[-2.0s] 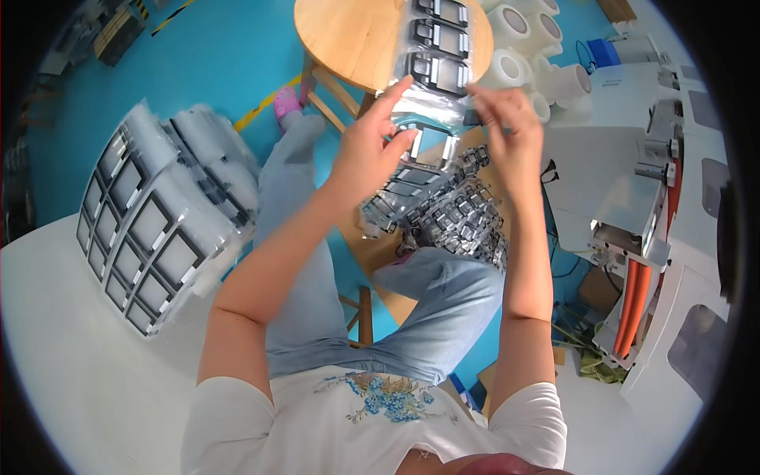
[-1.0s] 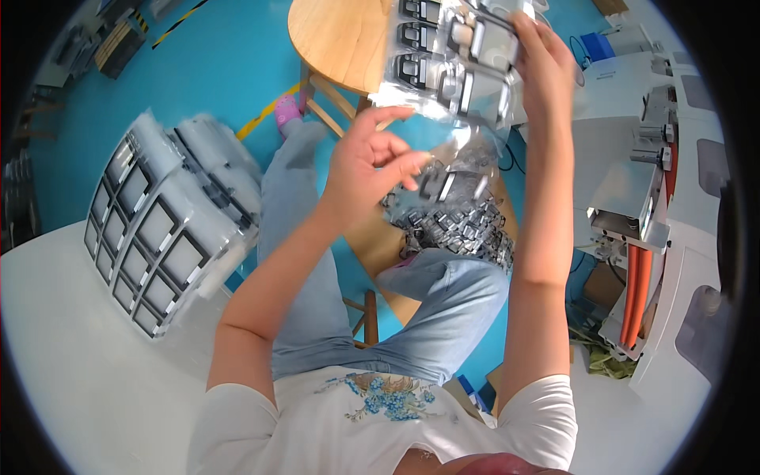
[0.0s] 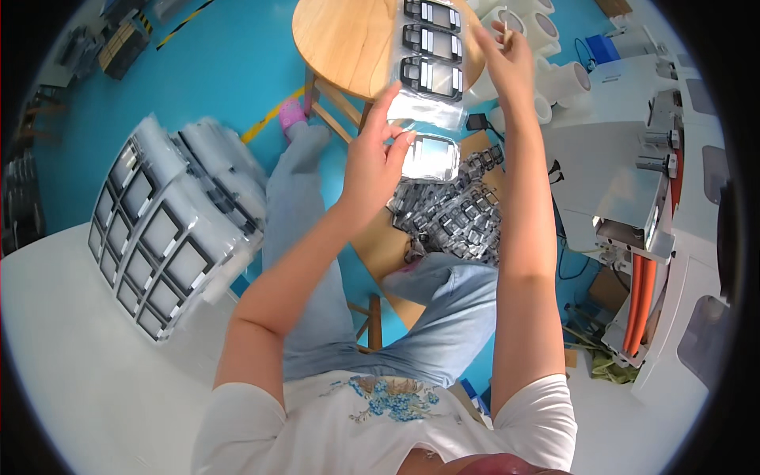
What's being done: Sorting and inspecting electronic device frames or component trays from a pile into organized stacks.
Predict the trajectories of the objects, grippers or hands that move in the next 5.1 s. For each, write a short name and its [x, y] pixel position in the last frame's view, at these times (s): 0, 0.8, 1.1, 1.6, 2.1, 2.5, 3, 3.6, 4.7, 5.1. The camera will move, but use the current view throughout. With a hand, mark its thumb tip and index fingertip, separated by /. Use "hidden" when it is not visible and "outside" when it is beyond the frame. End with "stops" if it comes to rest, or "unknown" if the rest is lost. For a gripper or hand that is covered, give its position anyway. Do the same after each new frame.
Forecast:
long clear film strip of black device frames: [430, 156] [424, 159] [462, 179] [448, 158] [421, 155] [424, 160] [425, 161] [427, 161] [439, 154] [424, 156]
thin metal cutter blade: [505, 32] [485, 138] [552, 188] [498, 142] [444, 107] [433, 123] [427, 125] [465, 128] [491, 22] [450, 107]
left hand: [409, 138]/[392, 89] [408, 144]/[396, 95] [441, 200]/[446, 161] [420, 140]/[400, 90] [409, 142]/[396, 86] [413, 145]/[403, 89] [413, 148]/[403, 88] [413, 148]/[401, 86] [424, 142]/[400, 89] [414, 141]/[400, 87]
right hand: [478, 28]/[489, 30] [496, 150]/[497, 142] [477, 193]/[489, 194] outside/[478, 9] [460, 120]/[449, 102] [454, 144]/[443, 127] [442, 134]/[438, 123] [480, 145]/[474, 132] [458, 13]/[464, 22] [463, 122]/[457, 106]

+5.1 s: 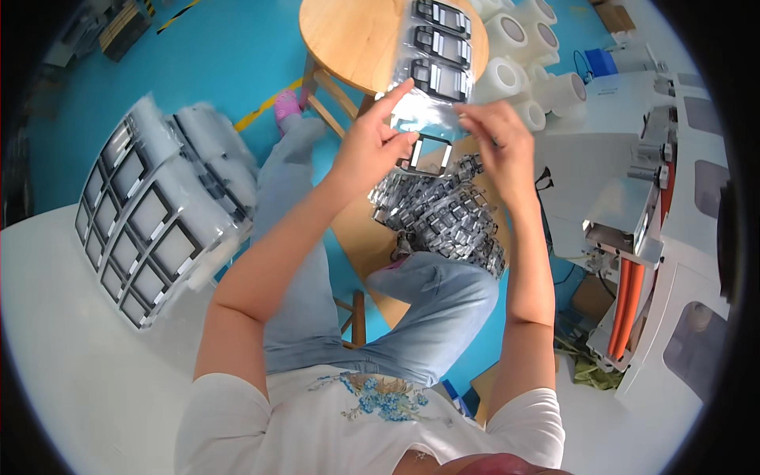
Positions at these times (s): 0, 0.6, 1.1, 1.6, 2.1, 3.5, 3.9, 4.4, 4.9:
long clear film strip of black device frames: [425, 154] [430, 164] [506, 229] [431, 153] [424, 154] [429, 156] [425, 157] [483, 175] [428, 160]
thin metal cutter blade: [455, 108] [491, 144] [503, 89] [509, 44] [420, 112] [436, 115] [462, 130] [619, 189] [521, 53]
left hand: [416, 139]/[406, 86] [419, 147]/[406, 90] [469, 220]/[479, 193] [415, 141]/[403, 90] [417, 142]/[408, 87] [416, 140]/[407, 87] [418, 144]/[407, 92] [429, 212]/[430, 203] [415, 145]/[402, 91]
right hand: [467, 124]/[462, 108] [492, 167]/[499, 155] [647, 51]/[632, 39] [491, 57]/[497, 53] [438, 127]/[430, 113] [457, 127]/[452, 113] [480, 153]/[474, 137] [583, 155]/[582, 155] [495, 55]/[504, 52]

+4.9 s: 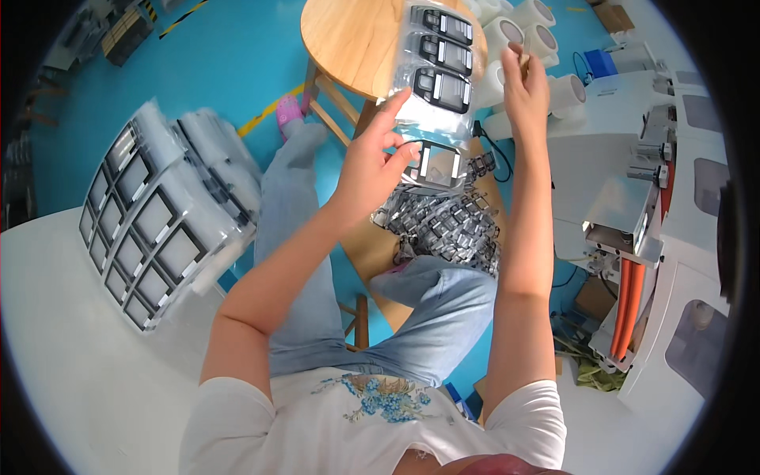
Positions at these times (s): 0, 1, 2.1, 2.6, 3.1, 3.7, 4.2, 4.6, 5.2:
long clear film strip of black device frames: [432, 164] [435, 166] [602, 325] [599, 379] [590, 426] [454, 169] [436, 170] [432, 172] [457, 165]
thin metal cutter blade: [524, 57] [436, 129] hidden hidden hidden [513, 50] [470, 112] [436, 128] [553, 190]
left hand: [420, 148]/[407, 96] [426, 149]/[413, 93] [584, 302]/[588, 288] unknown
right hand: [498, 59]/[507, 56] [451, 143]/[445, 129] unknown

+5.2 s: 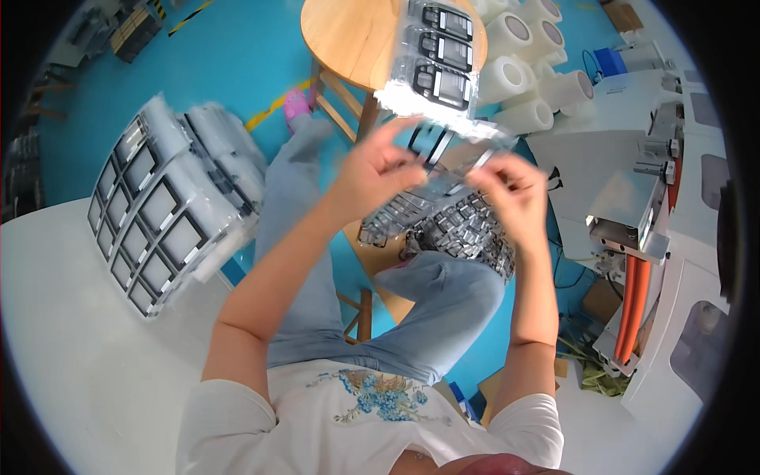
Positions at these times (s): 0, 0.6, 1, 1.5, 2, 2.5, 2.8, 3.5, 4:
long clear film strip of black device frames: [449, 154] [435, 159] [434, 159] [451, 170] [441, 155] [432, 159] [432, 160] [448, 163] [431, 156]
thin metal cutter blade: [547, 178] [504, 80] [430, 117] [479, 71] [516, 40] [431, 116] [490, 141] [461, 127] [436, 117]
left hand: [422, 170]/[423, 127] [418, 146]/[401, 93] [419, 146]/[409, 92] [425, 155]/[415, 105] [420, 145]/[410, 99] [417, 148]/[414, 92] [411, 151]/[412, 93] [436, 145]/[420, 95] [421, 145]/[405, 90]
right hand: [468, 176]/[476, 164] [510, 93]/[503, 79] [448, 130]/[440, 116] [469, 200]/[474, 185] [493, 29]/[496, 29] [453, 129]/[443, 114] [494, 152]/[493, 141] [496, 21]/[495, 28] [451, 129]/[446, 117]

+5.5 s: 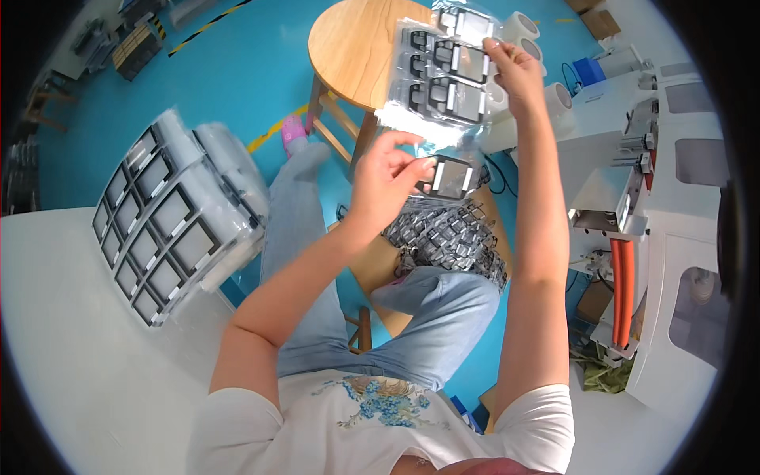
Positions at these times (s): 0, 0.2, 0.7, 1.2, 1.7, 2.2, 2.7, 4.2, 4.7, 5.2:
long clear film strip of black device frames: [445, 172] [438, 171] [425, 171] [426, 176] [445, 175] [430, 168] [432, 172] [475, 173] [431, 170] [429, 176]
thin metal cutter blade: hidden [487, 59] [429, 135] [483, 161] [467, 148] [450, 134] [464, 146] [589, 138] [491, 95] [418, 136]
left hand: [427, 163]/[419, 141] [420, 158]/[404, 118] [412, 161]/[404, 108] [409, 162]/[402, 110] [421, 176]/[416, 149] [416, 158]/[408, 109] [415, 164]/[411, 113] [428, 206]/[433, 178] [422, 150]/[417, 111] [421, 160]/[414, 109]
right hand: [486, 41]/[482, 48] [459, 51]/[467, 55] [444, 145]/[440, 134] [488, 171]/[492, 163] [497, 33]/[498, 48] [460, 145]/[455, 131] [479, 165]/[468, 143] [549, 117]/[543, 122] [492, 106]/[487, 96] [446, 153]/[430, 137]

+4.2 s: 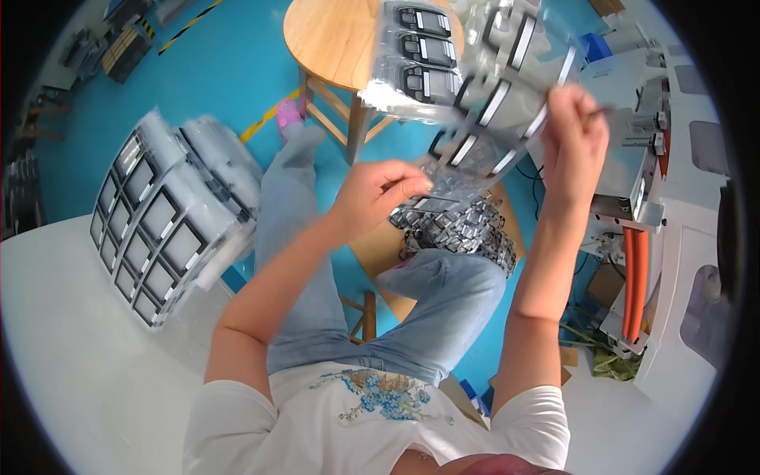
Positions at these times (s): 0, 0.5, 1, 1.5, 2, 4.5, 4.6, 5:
long clear film strip of black device frames: [469, 154] [423, 151] [421, 158] [455, 153] [440, 160] [438, 174] [443, 177] [468, 172]
thin metal cutter blade: [600, 113] [486, 65] [405, 115] [548, 167] hidden hidden hidden hidden
left hand: [420, 191]/[424, 161] [411, 130]/[403, 88] [410, 142]/[400, 86] [430, 181]/[432, 131] [422, 141]/[395, 90] [420, 167]/[409, 119] [422, 176]/[417, 132] [437, 163]/[418, 113]
right hand: [553, 89]/[546, 94] [488, 78]/[481, 68] [438, 132]/[418, 116] [480, 175]/[484, 174] [479, 10]/[480, 24] [474, 174]/[480, 163] [467, 183]/[472, 174] [526, 14]/[523, 26]

